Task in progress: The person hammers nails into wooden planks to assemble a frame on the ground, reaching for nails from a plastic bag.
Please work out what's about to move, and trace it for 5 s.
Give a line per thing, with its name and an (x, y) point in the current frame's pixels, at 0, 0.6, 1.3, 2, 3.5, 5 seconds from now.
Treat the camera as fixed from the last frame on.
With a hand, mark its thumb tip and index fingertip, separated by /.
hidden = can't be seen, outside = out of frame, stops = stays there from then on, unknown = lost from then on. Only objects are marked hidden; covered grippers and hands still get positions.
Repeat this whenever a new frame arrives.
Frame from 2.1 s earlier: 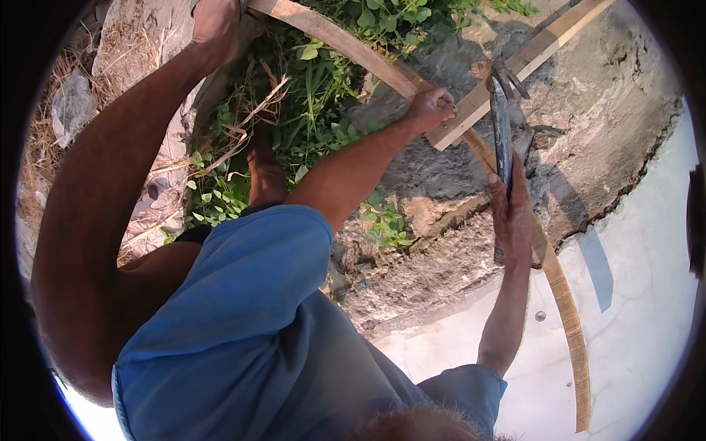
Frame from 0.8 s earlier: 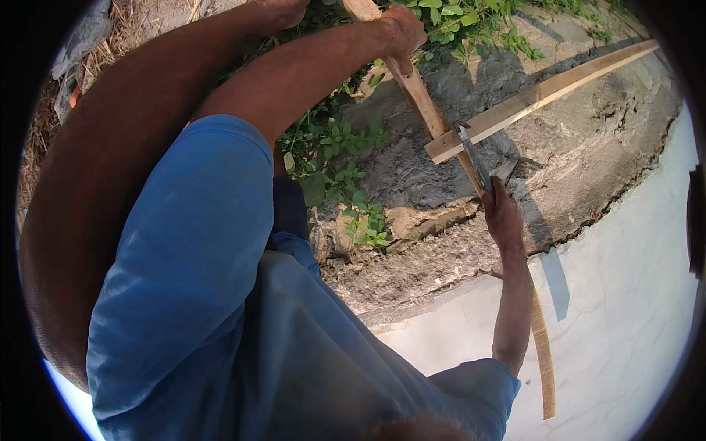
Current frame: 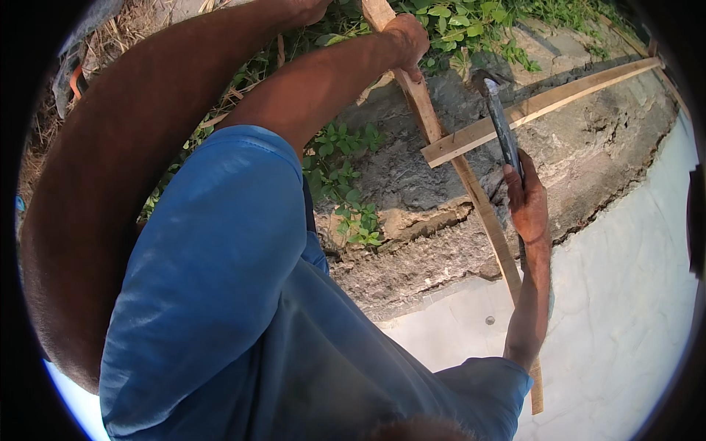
claw hammer: (503, 132) (559, 96) (607, 140) (460, 168) (489, 141) (645, 272)
right hand: (513, 162)/(519, 146) (553, 143)/(559, 119) (554, 181)/(562, 151) (469, 180)/(481, 183) (483, 180)/(496, 183) (615, 271)/(592, 212)

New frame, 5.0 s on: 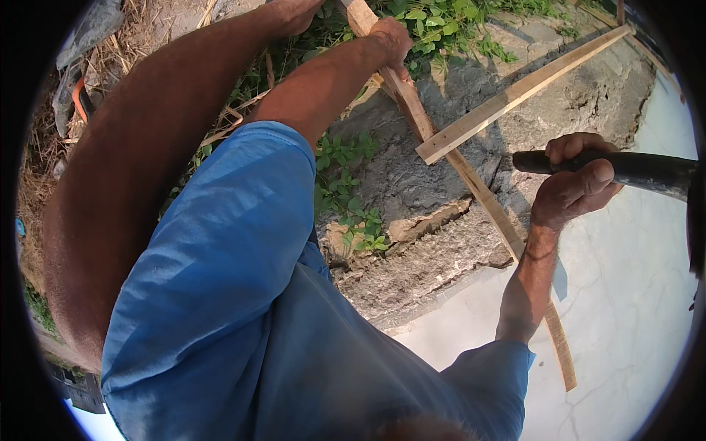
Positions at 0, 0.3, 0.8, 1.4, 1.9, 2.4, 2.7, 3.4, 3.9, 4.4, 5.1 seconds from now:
claw hammer: (640, 171) (458, 129) (471, 153) (514, 110) (501, 126) (490, 150) (493, 192) (480, 193) (473, 111) (473, 187) (465, 223)
metal nail: hidden hidden hidden hidden hidden hidden hidden hidden hidden (617, 119) (501, 196)
left hand: (404, 84)/(392, 57) (397, 82)/(384, 57) (409, 95)/(399, 67) (403, 81)/(389, 60) (410, 83)/(396, 58) (419, 89)/(401, 62) (466, 94)/(459, 63) unknown
right hand: (612, 173)/(579, 145) (468, 161)/(476, 171) (476, 184)/(487, 186) (515, 153)/(518, 156) (500, 167)/(509, 168) (485, 193)/(496, 194) (477, 224)/(467, 226) (459, 220)/(450, 228) (468, 120)/(453, 124) (472, 191)/(460, 188) (463, 225)/(456, 223)

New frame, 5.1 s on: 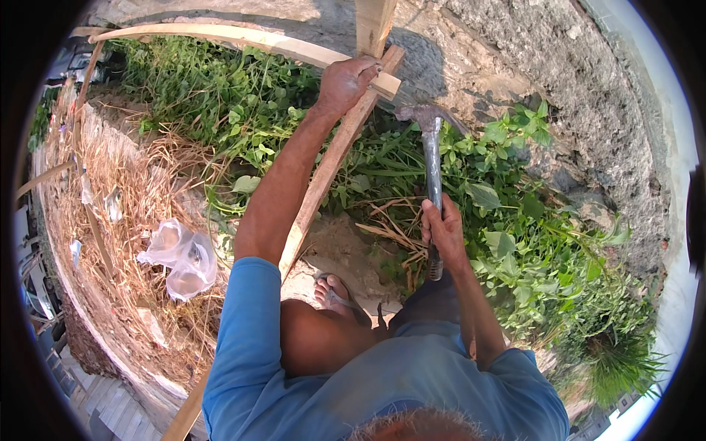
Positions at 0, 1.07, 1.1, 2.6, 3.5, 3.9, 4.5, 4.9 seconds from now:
claw hammer: (432, 171) (460, 126) (404, 128) (514, 97) (399, 149) (628, 232) (497, 146) hidden
left hand: (378, 70)/(375, 65) (321, 90)/(327, 60) (320, 89)/(325, 59) (313, 94)/(317, 69) (318, 96)/(323, 72) (303, 87)/(306, 63) (312, 88)/(314, 64) (308, 92)/(311, 67)
right hand: (426, 203)/(427, 210) (419, 159)/(429, 160) (411, 161)/(422, 163) (444, 169)/(462, 164) (406, 185)/(411, 178) (434, 140)/(456, 155) (418, 155)/(428, 169) (537, 127)/(558, 177)

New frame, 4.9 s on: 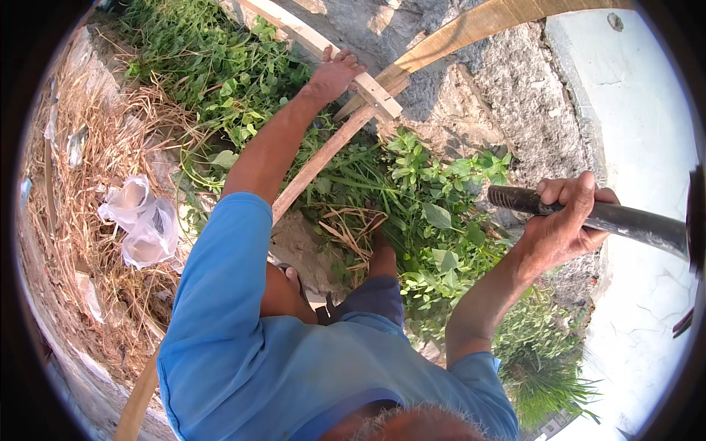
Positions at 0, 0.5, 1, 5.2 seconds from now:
claw hammer: (629, 223) (555, 161) (464, 155) (426, 242)
left hand: (355, 86)/(366, 66) (352, 91)/(364, 71) (357, 83)/(368, 64) (340, 138)/(350, 107)
right hand: (567, 175)/(566, 192) (496, 184)/(502, 189) (437, 181)/(441, 182) (419, 260)/(424, 259)

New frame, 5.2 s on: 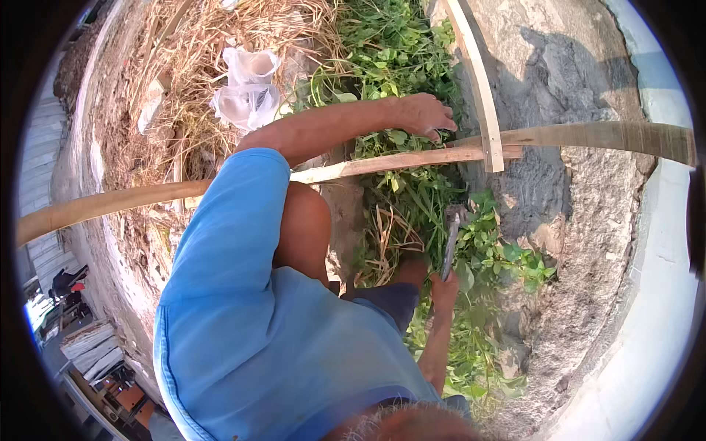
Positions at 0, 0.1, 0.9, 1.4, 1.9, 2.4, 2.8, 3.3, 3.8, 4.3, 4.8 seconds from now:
claw hammer: (450, 248) (441, 250) (315, 184) (308, 205) (295, 187) (257, 157) (145, 62) hidden hidden hidden hidden
left hand: (436, 120)/(456, 104) (398, 150)/(416, 131) (191, 176)/(194, 168) (214, 127)/(215, 121) (199, 143)/(205, 142) (202, 137)/(205, 140) (142, 128)/(148, 133) (71, 202)/(73, 204) unknown
right hand: (436, 259)/(440, 262) (428, 282)/(434, 283) (320, 223)/(333, 225) (305, 236)/(312, 240) (299, 228)/(308, 230) (265, 188)/(272, 187) (138, 118)/(141, 114) unknown

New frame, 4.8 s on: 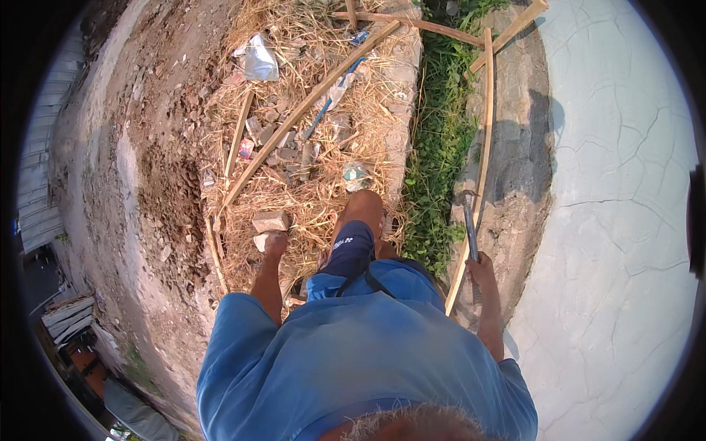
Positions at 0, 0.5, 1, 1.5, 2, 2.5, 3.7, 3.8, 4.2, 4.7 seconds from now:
claw hammer: (471, 232) hidden hidden hidden hidden hidden outside outside outside outside
left hand: (285, 241)/(282, 240) (310, 69)/(313, 74) outside outside outside unknown
right hand: (468, 261)/(471, 261) outside unknown

